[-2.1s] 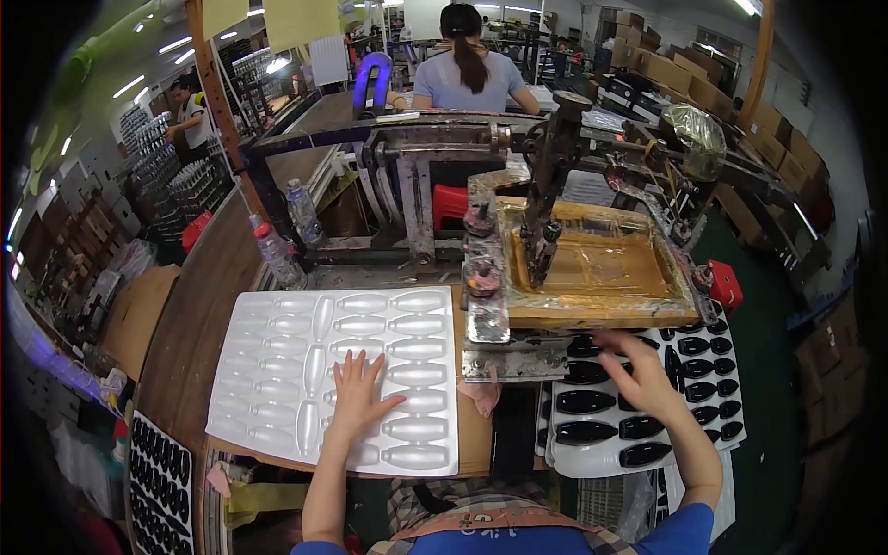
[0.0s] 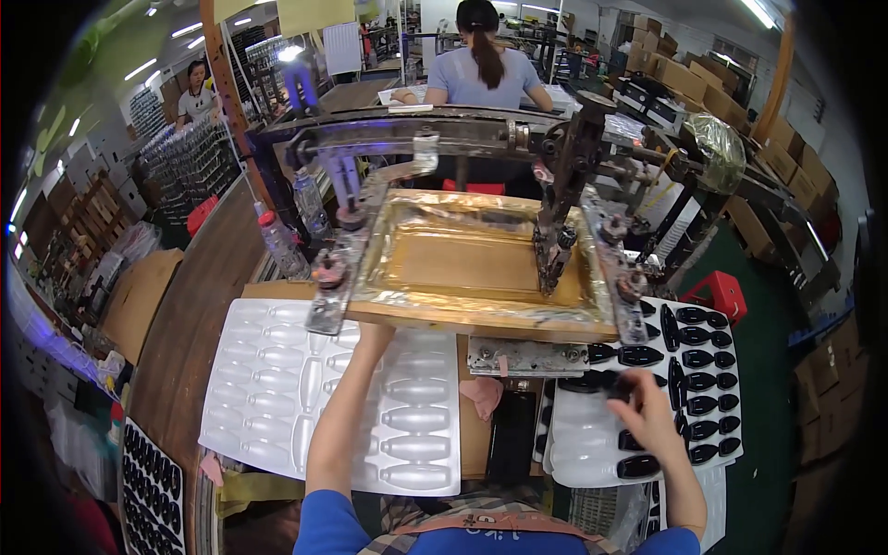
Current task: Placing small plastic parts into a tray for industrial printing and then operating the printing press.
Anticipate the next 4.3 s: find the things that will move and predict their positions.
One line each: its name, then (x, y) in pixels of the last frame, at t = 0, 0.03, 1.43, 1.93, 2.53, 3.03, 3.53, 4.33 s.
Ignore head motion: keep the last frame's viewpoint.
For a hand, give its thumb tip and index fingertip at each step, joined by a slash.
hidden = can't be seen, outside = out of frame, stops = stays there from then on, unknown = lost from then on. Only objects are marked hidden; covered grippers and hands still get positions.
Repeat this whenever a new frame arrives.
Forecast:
glossy black plastic bottle: (620, 387) (624, 379) hidden hidden (420, 357) stops
glossy black plastic bottle: hidden hidden (601, 371) hidden hidden hidden hidden (420, 391)
left hand: (397, 307)/(396, 285) (403, 303)/(403, 280) (389, 321)/(382, 320) (458, 255)/(457, 249) (390, 339)/(389, 351) (429, 307)/(427, 288) (404, 282)/(407, 279) (389, 349)/(383, 346)
right hand: (612, 409)/(623, 376) (619, 402)/(633, 366) (601, 392)/(611, 358) (559, 344)/(568, 308) (590, 357)/(592, 335) (612, 357)/(626, 321) (523, 349)/(530, 319) (603, 334)/(607, 308)

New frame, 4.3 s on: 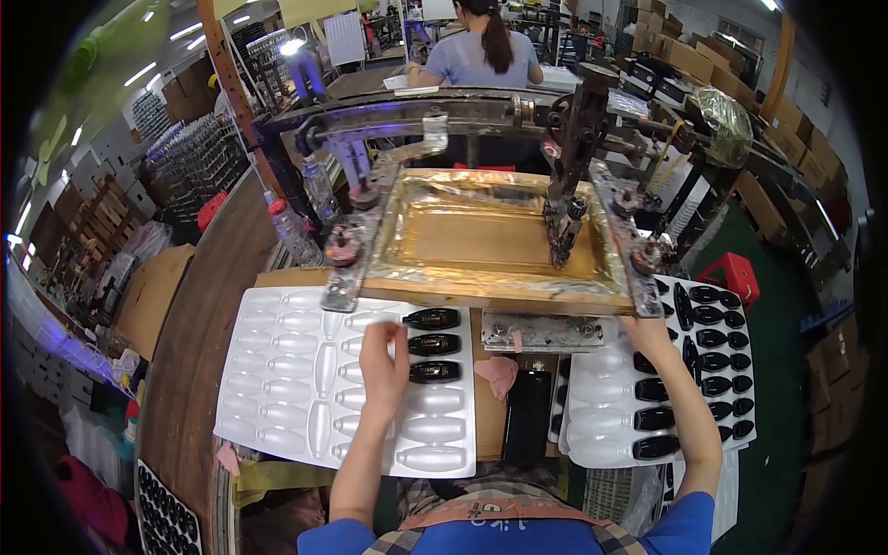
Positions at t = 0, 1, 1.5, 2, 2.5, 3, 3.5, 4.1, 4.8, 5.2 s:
glossy black plastic bottle: hidden (409, 306) (420, 393) (431, 398) stops
glossy black plastic bottle: hidden hidden hidden hidden hidden (438, 328) (433, 420) stops
glossy black plastic bottle: (655, 447) (655, 447) (655, 447) (655, 447) (655, 447) (655, 447) (655, 447) (656, 445) (658, 447) (611, 330)
left hand: (403, 330)/(397, 327) (378, 287)/(385, 284) (386, 383)/(388, 384) (402, 393)/(401, 392) (491, 287)/(496, 267) (386, 305)/(378, 282) (402, 429)/(393, 417) (389, 418)/(389, 405) (487, 251)/(487, 239) (394, 249)/(395, 233)
right hand: (617, 312)/(620, 286) (534, 326)/(540, 293) (624, 300)/(626, 289) (606, 300)/(609, 273) (617, 314)/(622, 290) (532, 326)/(538, 295) (626, 368)/(631, 340) (665, 458)/(675, 436) (653, 463)/(670, 433) (600, 356)/(611, 311)

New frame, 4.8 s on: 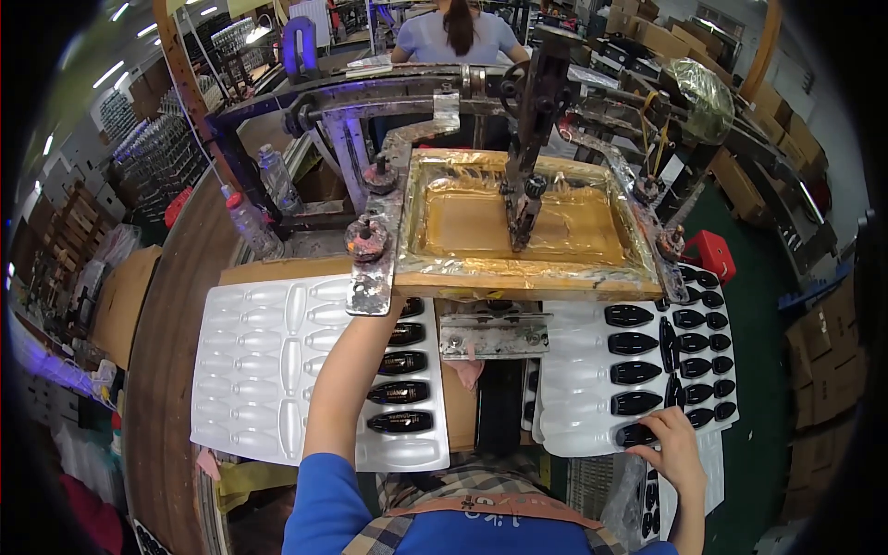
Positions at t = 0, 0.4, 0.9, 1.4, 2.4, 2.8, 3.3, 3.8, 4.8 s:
glossy black plastic bottle: (637, 434) (581, 316) hidden hidden hidden hidden (385, 426) (403, 434) (401, 434)
glossy black plastic bottle: (635, 404) (635, 404) (635, 404) (631, 405) (638, 343) (613, 313) hidden hidden hidden
left hand: (448, 235)/(448, 222) (350, 238)/(350, 221) (311, 285)/(308, 276) (343, 363)/(321, 320) (415, 306)/(418, 282) (438, 216)/(442, 210) (345, 413)/(347, 410) (372, 436)/(367, 433) (398, 229)/(403, 219)
right hand: (633, 449)/(649, 419) (571, 343)/(581, 295) (514, 326)/(522, 284) (634, 408)/(644, 386) (627, 370)/(646, 318) (579, 321)/(589, 286) (510, 330)/(519, 293) (623, 387)/(639, 344) (508, 313)/(516, 277)

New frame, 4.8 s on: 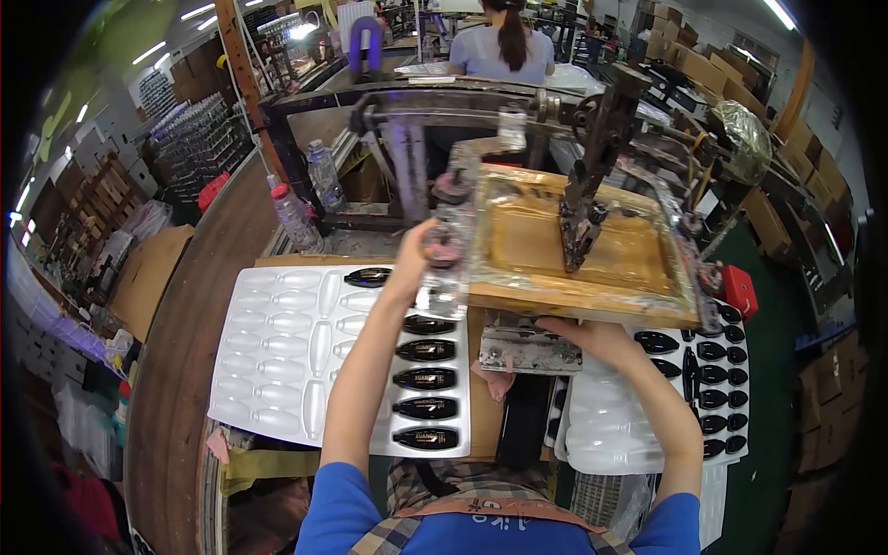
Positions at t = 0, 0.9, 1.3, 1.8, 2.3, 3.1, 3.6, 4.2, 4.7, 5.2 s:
glossy black plastic bottle: hidden hidden hidden (362, 307) (374, 324) (364, 324) stops
glossy black plastic bottle: (665, 368) (666, 366) hidden hidden hidden (382, 312) (362, 350) stops
glossy black plastic bottle: (656, 341) (656, 341) (658, 341) (660, 341) (662, 341) hidden hidden hidden (347, 375) (353, 378)
left hand: (448, 238)/(454, 228) (346, 283)/(336, 285) (503, 241)/(505, 235) (334, 288)/(336, 287) (361, 297)/(359, 287) (346, 295)/(350, 297) (332, 331)/(326, 335) (498, 235)/(496, 224) (316, 360)/(321, 364) (333, 346)/(322, 344)
right hand: (547, 329)/(557, 295) (664, 386)/(675, 353) (615, 327)/(626, 292) (625, 326)/(628, 305) (662, 357)/(671, 329) (579, 330)/(584, 304) (657, 332)/(664, 311) (582, 330)/(592, 288) (645, 305)/(651, 285) (656, 297)/(661, 277)

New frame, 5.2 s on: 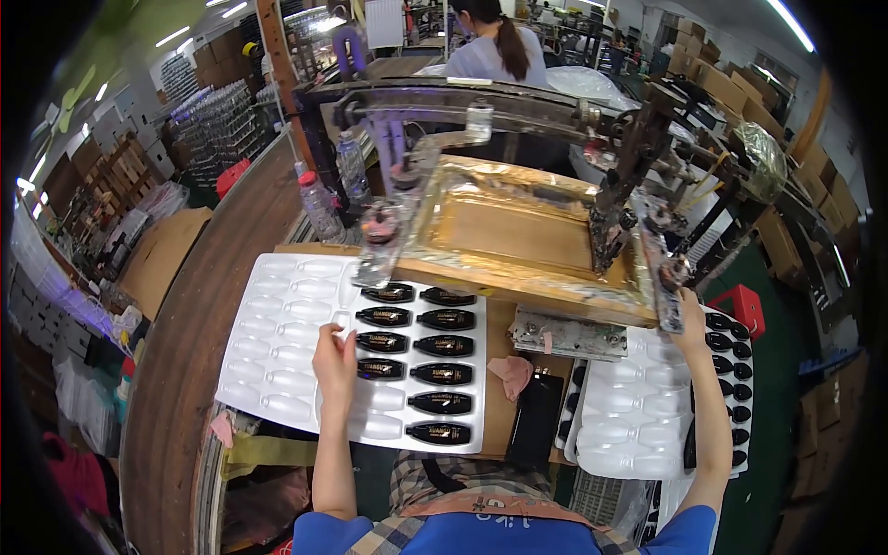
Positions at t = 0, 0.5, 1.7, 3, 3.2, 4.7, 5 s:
left hand: (351, 336)/(341, 333) (526, 239)/(528, 232) (351, 361)/(339, 357) (340, 419)/(337, 414) (337, 417)/(332, 410) (320, 279)/(322, 291) (323, 287)/(319, 294)
right hand: (669, 309)/(675, 289) (604, 328)/(616, 292) (702, 318)/(711, 304) (683, 359)/(697, 338) (697, 388)/(709, 365) (674, 392)/(685, 364) (673, 399)/(680, 373)

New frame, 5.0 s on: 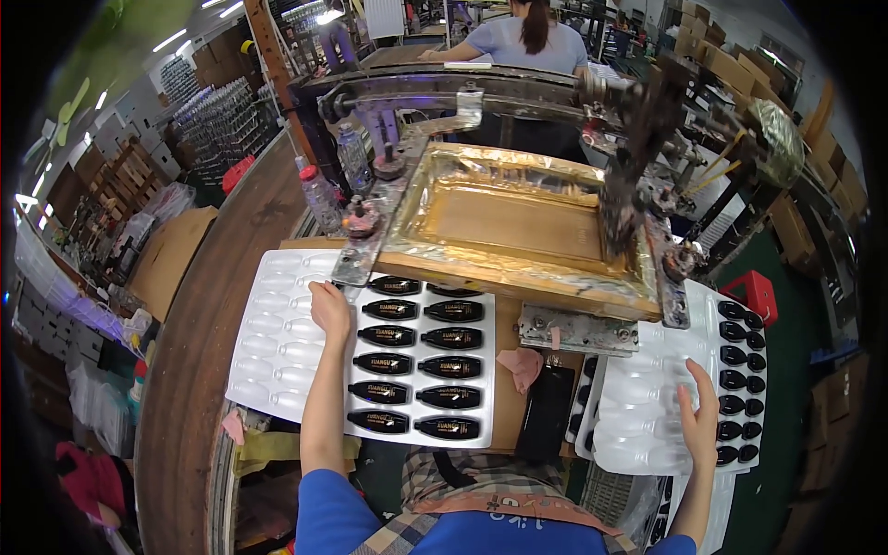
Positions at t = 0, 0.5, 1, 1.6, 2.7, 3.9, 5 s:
white molded plastic tray: (676, 386) (691, 391) (692, 393) (689, 393) (667, 397) (672, 394) (676, 391)
glossy black plastic bottle: hidden hidden (705, 429) (625, 386) stops
left hand: (329, 281)/(325, 288) (328, 284)/(322, 292) (564, 456)/(595, 436) (561, 462)/(584, 449) (489, 306)/(494, 289) (322, 340)/(317, 331) (428, 304)/(427, 284)
right hand: (686, 392)/(694, 366) (711, 397)/(722, 377) (699, 442)/(718, 433) (640, 391)/(640, 380) (755, 297)/(758, 296) (728, 380)/(746, 355) (760, 436)/(768, 427)

